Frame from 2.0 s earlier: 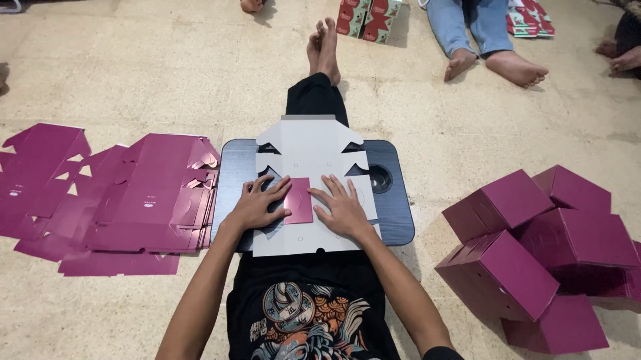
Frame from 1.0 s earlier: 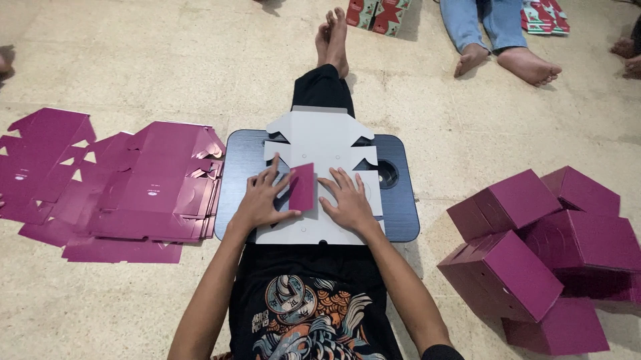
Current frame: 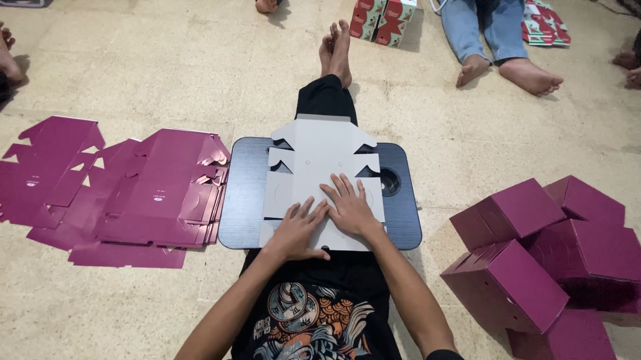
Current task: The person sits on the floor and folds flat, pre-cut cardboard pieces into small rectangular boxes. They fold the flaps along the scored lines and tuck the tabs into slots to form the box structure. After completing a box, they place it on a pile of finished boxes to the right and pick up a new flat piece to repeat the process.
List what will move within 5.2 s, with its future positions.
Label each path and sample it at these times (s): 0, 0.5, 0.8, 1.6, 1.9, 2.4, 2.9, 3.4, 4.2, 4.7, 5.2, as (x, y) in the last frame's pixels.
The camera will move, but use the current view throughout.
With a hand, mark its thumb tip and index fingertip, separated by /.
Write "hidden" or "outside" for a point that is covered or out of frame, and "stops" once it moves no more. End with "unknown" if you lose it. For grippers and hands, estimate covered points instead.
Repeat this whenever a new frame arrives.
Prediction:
left hand: (332, 258)/(329, 210) (329, 221)/(327, 206) (326, 207)/(338, 192) (319, 226)/(326, 211) (316, 226)/(323, 216) (318, 229)/(326, 214) (312, 229)/(324, 216) (317, 233)/(321, 221) (320, 229)/(325, 218) (316, 229)/(296, 187) (307, 228)/(289, 189)
right hand: (327, 207)/(319, 187) (340, 226)/(331, 211) (345, 210)/(331, 205) (323, 227)/(333, 194) (334, 224)/(334, 203) (321, 226)/(337, 202) (346, 226)/(354, 204) (304, 222)/(321, 188) (335, 233)/(346, 193) (322, 229)/(347, 191) (344, 230)/(363, 202)

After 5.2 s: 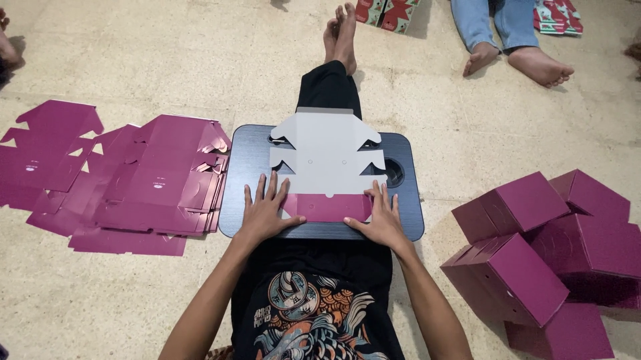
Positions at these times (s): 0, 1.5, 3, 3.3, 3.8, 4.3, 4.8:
left hand: (307, 219)/(289, 180) (309, 216)/(301, 192) (313, 217)/(309, 197) stops
right hand: (344, 221)/(364, 194) (341, 219)/(359, 190) (343, 221)/(364, 186) (350, 214)/(359, 187) (327, 217)/(354, 178) (318, 222)/(334, 176) (337, 222)/(360, 177)

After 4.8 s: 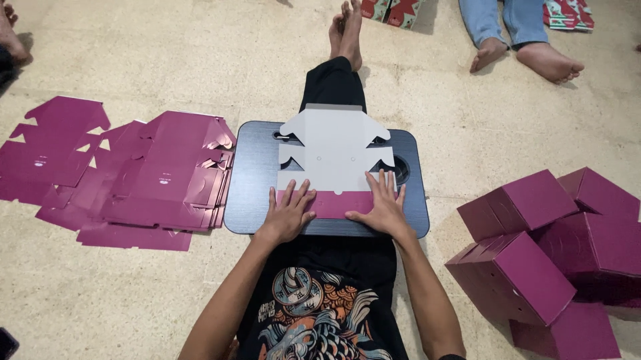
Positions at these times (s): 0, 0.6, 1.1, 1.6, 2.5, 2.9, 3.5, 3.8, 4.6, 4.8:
flat die-cut box blank, white inside and magenta outside: (337, 175) (337, 176) (337, 176) (336, 176) (341, 167) (344, 173) (357, 187) (356, 182) (348, 179) (348, 179)
left hand: (316, 211)/(314, 193) (315, 210)/(314, 193) (319, 212)/(315, 193) (316, 211)/(315, 194) (299, 198)/(311, 183) (323, 195)/(299, 174) (293, 202)/(303, 181) (282, 223)/(294, 194) (282, 228)/(291, 203) (281, 219)/(288, 202)
right hand: (343, 218)/(366, 173) (362, 220)/(372, 184) (327, 219)/(347, 178) (364, 218)/(390, 184) (384, 216)/(393, 195) (355, 236)/(356, 236) (318, 228)/(318, 202) (312, 222)/(313, 197) (309, 209)/(303, 191) (307, 211)/(303, 191)

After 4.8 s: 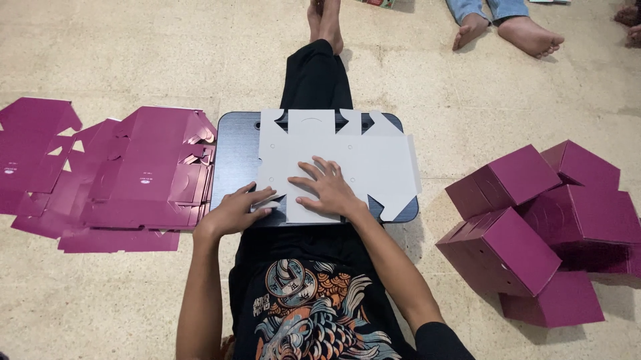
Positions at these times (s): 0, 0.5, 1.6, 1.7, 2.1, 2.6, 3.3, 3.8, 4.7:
left hand: (270, 211)/(276, 192) (272, 188)/(268, 166) (273, 186)/(262, 169) (273, 187)/(265, 177) (270, 197)/(270, 179) (260, 190)/(268, 182) (267, 194)/(270, 178) stops
right hand: (296, 200)/(290, 181) (295, 200)/(285, 185) (283, 198)/(286, 181) (281, 198)/(286, 180) (283, 202)/(285, 168) (268, 201)/(286, 154) (276, 197)/(291, 157) (274, 196)/(292, 160) (281, 197)/(291, 163)

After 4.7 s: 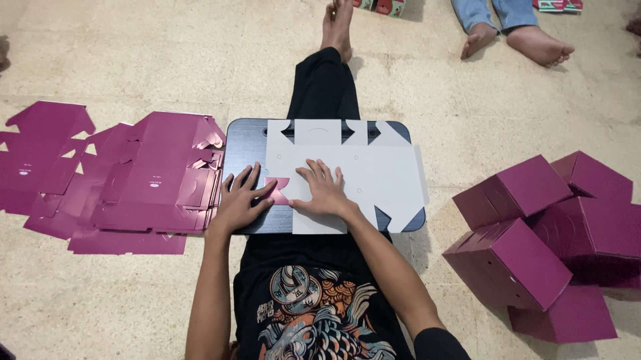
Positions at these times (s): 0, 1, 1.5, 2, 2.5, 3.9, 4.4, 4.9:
left hand: (273, 201)/(278, 184) (267, 201)/(276, 184) (275, 198)/(277, 184) (273, 201)/(273, 185) (281, 134)/(272, 128) (276, 160)/(275, 142) (281, 162)/(276, 152) (278, 163)/(277, 150)
right hand: (288, 203)/(298, 169) (283, 201)/(301, 177) (281, 200)/(301, 176) (286, 203)/(302, 177) (285, 198)/(300, 174) (279, 164)/(286, 149) (282, 163)/(291, 150) (278, 164)/(285, 150)

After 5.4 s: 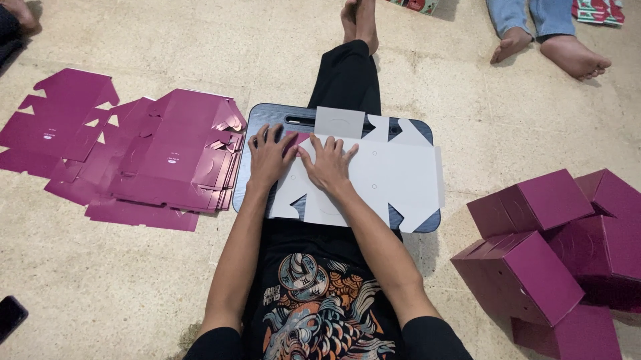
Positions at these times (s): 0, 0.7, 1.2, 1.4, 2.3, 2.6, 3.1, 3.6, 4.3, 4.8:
left hand: (297, 147)/(297, 134) (296, 148)/(297, 131) (295, 149)/(297, 130) (296, 146)/(295, 127) (300, 148)/(296, 132) (300, 148)/(296, 132) (302, 150)/(296, 132) (304, 155)/(296, 132) (293, 120)/(277, 105) (334, 234)/(337, 203)
right hand: (300, 148)/(311, 137) (305, 148)/(308, 136) (302, 148)/(305, 137) (304, 147)/(306, 137) (305, 146)/(309, 137) (308, 145)/(313, 136) (311, 141)/(310, 138) (355, 195)/(353, 177) (366, 231)/(363, 213) (368, 227)/(364, 212)

